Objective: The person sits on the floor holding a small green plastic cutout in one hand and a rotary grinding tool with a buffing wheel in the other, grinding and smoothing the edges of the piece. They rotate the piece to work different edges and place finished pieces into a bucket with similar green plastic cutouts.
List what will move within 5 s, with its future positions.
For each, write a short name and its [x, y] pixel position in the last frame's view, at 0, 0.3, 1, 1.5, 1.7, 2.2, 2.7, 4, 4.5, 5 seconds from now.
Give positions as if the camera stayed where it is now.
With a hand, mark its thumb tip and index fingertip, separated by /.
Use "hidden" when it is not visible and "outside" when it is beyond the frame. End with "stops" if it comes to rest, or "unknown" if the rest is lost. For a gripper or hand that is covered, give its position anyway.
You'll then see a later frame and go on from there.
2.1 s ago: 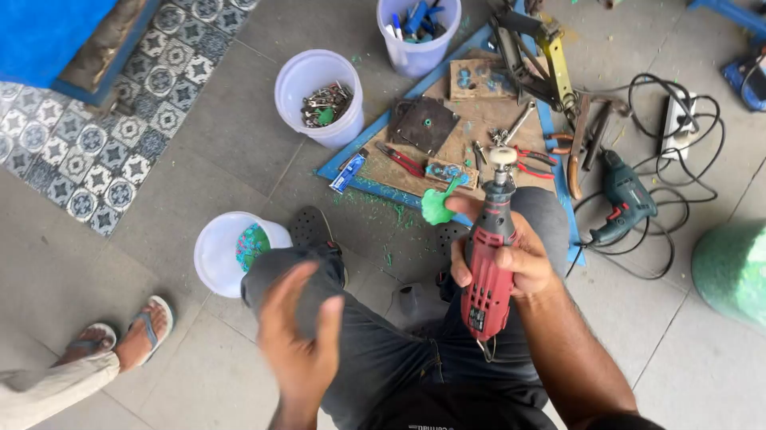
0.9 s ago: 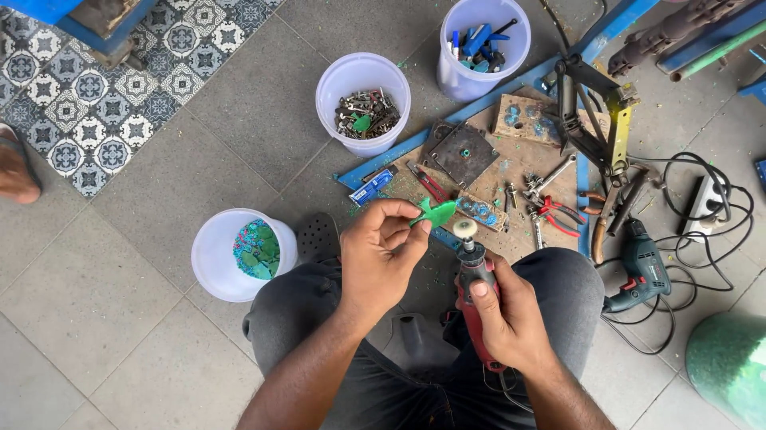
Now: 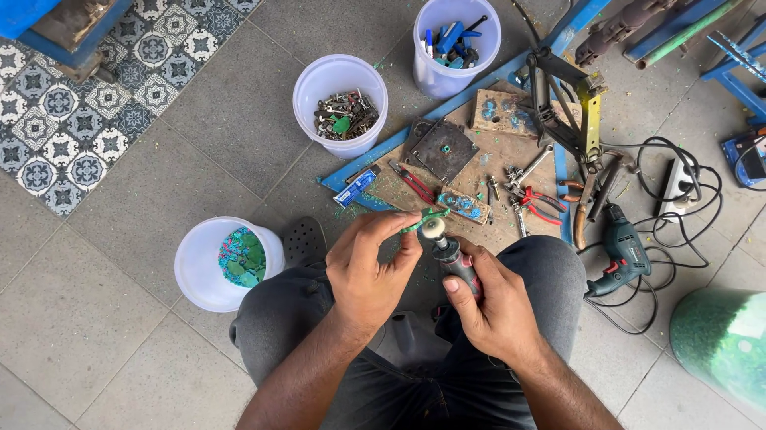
green plastic cutout: [424, 221] [420, 223] [404, 231] [411, 246] [412, 251] [412, 250] [413, 243] [408, 236] [405, 233] [407, 241]
red rotary tool with buffing wheel: [462, 275] [463, 270] [469, 291] [472, 287] [475, 286] [496, 279] [490, 277] [491, 276] [488, 273] [482, 278]
left hand: [412, 225]/[403, 212] [410, 226]/[406, 213] [393, 231]/[394, 227] [409, 245]/[407, 243] [407, 251]/[407, 244] [401, 251]/[414, 230] [409, 252]/[415, 220] [407, 241]/[410, 210] [404, 238]/[407, 203] [397, 232]/[408, 225]
right hand: [447, 279]/[456, 240] [451, 275]/[461, 238] [462, 287]/[465, 255] [452, 288]/[472, 251] [454, 287]/[474, 247] [477, 279]/[484, 242] [470, 277]/[475, 238] [464, 276]/[476, 238] [466, 275]/[476, 237] [459, 283]/[472, 239]

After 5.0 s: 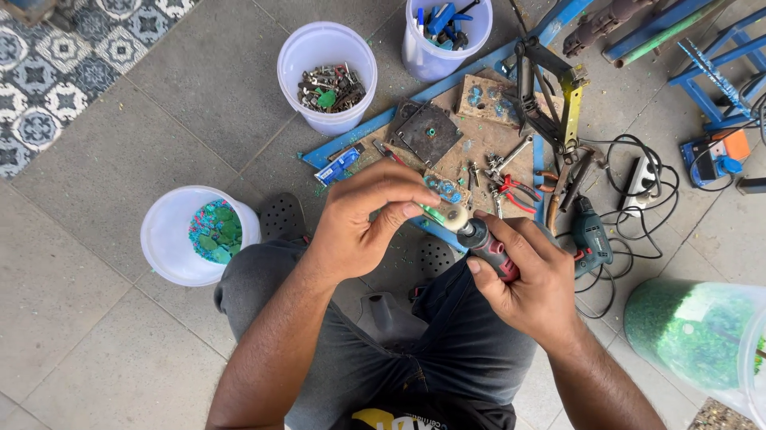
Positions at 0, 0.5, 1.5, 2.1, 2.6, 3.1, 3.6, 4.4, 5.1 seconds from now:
green plastic cutout: [431, 213] [439, 224] [442, 226] [444, 217] [446, 217] [451, 219] stops
red rotary tool with buffing wheel: [494, 254] [514, 264] [508, 260] [509, 257] [511, 256] [519, 256] [524, 256] [509, 250] [504, 267]
left hand: [419, 203]/[433, 195] [428, 227]/[430, 226] [422, 222]/[435, 210] [427, 221]/[439, 204] [424, 217]/[440, 203] [424, 220]/[444, 206] [426, 222]/[449, 206] [426, 222]/[448, 207] [439, 233]/[441, 223]
right hand: [470, 259]/[486, 216] [488, 263]/[507, 224] [483, 259]/[499, 225] [484, 258]/[501, 223] [488, 256]/[504, 221] [494, 254]/[507, 219] [496, 250]/[505, 214] [485, 254]/[500, 216] [478, 269]/[498, 229]

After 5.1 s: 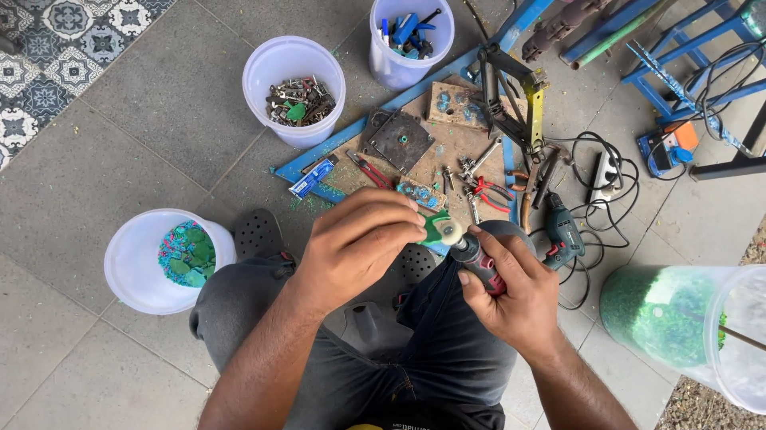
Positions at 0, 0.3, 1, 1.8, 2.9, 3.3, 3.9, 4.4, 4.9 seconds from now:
green plastic cutout: [432, 227] [432, 229] [433, 233] [436, 227] [437, 213] [432, 209] [424, 209] [420, 210] [415, 207]
red rotary tool with buffing wheel: [483, 266] [482, 266] [486, 266] [481, 272] [484, 261] [480, 258] [478, 250] [469, 257] [469, 254]
left hand: [418, 238]/[420, 229] [419, 242]/[422, 234] [419, 252]/[422, 240] [417, 229]/[416, 219] [422, 221]/[426, 205] [418, 221]/[423, 201] [425, 219]/[413, 202] [424, 223]/[413, 203] [415, 219]/[404, 198]
right hand: [458, 270]/[475, 230] [459, 270]/[473, 231] [461, 270]/[478, 229] [458, 274]/[472, 233] [458, 265]/[476, 224] [458, 263]/[475, 222] [458, 252]/[479, 214] [451, 255]/[472, 216] [449, 254]/[471, 215]

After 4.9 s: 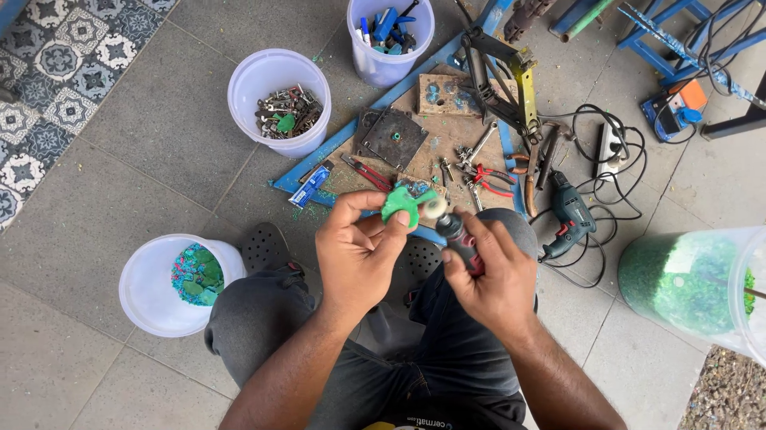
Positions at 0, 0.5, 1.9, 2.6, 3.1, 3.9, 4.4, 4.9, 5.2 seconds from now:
green plastic cutout: [402, 207] [406, 201] [411, 204] [412, 205] [413, 208] [405, 213] [416, 221] [424, 226] [420, 226]
red rotary tool with buffing wheel: [464, 247] [467, 244] [460, 246] [465, 247] [478, 241] [493, 250] [484, 264] stops
left hand: [404, 219]/[391, 199] [401, 208]/[392, 187] [415, 214]/[397, 205] [417, 220]/[402, 197] [418, 220]/[404, 199] [411, 214]/[407, 201] [407, 220]/[414, 199] [415, 232]/[425, 208] [414, 232]/[423, 206]
right hand: [445, 249]/[462, 208] [447, 249]/[465, 209] [442, 251]/[460, 210] [443, 252]/[460, 206] [451, 242]/[472, 200] [470, 251]/[491, 210] [463, 267]/[472, 225] stops

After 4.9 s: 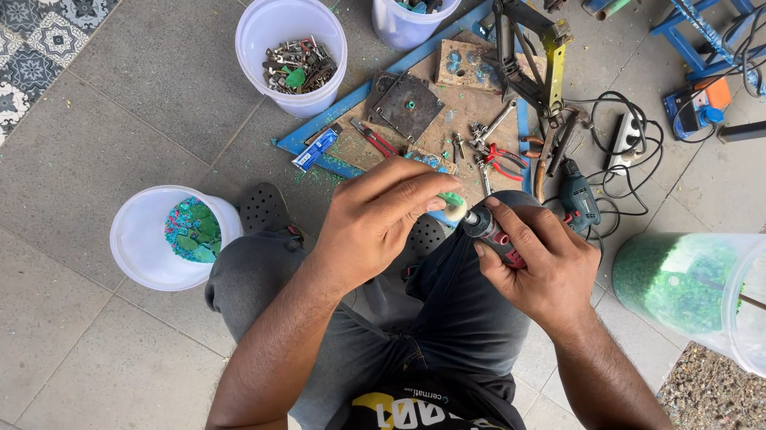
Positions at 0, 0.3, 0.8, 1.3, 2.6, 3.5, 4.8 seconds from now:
green plastic cutout: [449, 198] [445, 198] [435, 207] [431, 210] [429, 186] [431, 167] [433, 165]
red rotary tool with buffing wheel: [503, 242] [503, 242] [501, 254] [499, 253] [512, 248] [474, 228] [473, 225]
left hand: [436, 204]/[454, 179] [435, 204]/[452, 175] [438, 212]/[458, 176] [439, 216]/[460, 184] [425, 189]/[442, 166] [421, 176]/[411, 160] [423, 175]/[416, 161]
right hand: [476, 242]/[490, 201] [478, 242]/[492, 203] [471, 254]/[488, 216] [472, 252]/[485, 218] [484, 247]/[505, 210] [450, 229]/[472, 187] [452, 229]/[473, 184]

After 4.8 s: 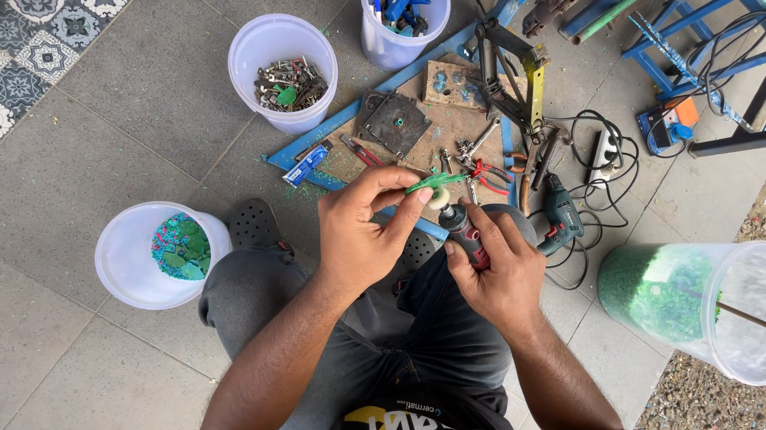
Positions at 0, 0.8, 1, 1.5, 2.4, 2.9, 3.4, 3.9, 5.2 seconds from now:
green plastic cutout: [433, 182] [429, 181] [419, 177] [428, 186] [428, 189] [425, 188] [420, 188] [428, 192] [442, 202]
red rotary tool with buffing wheel: [470, 239] [470, 242] [473, 241] [472, 238] [473, 238] [473, 237] [496, 244] [532, 252] [492, 257]
left hand: [424, 191]/[417, 178] [422, 190]/[413, 178] [411, 182]/[401, 171] [423, 199]/[416, 173] [424, 204]/[421, 177] [423, 197]/[423, 173] [422, 195]/[428, 170] [422, 198]/[436, 169] [432, 207]/[447, 189]
right hand: [450, 242]/[469, 199] [448, 246]/[467, 202] [451, 246]/[470, 202] [449, 242]/[471, 197] [447, 245]/[467, 198] [450, 245]/[469, 198] [470, 254]/[479, 197] [478, 246]/[488, 186] [467, 260]/[491, 213]

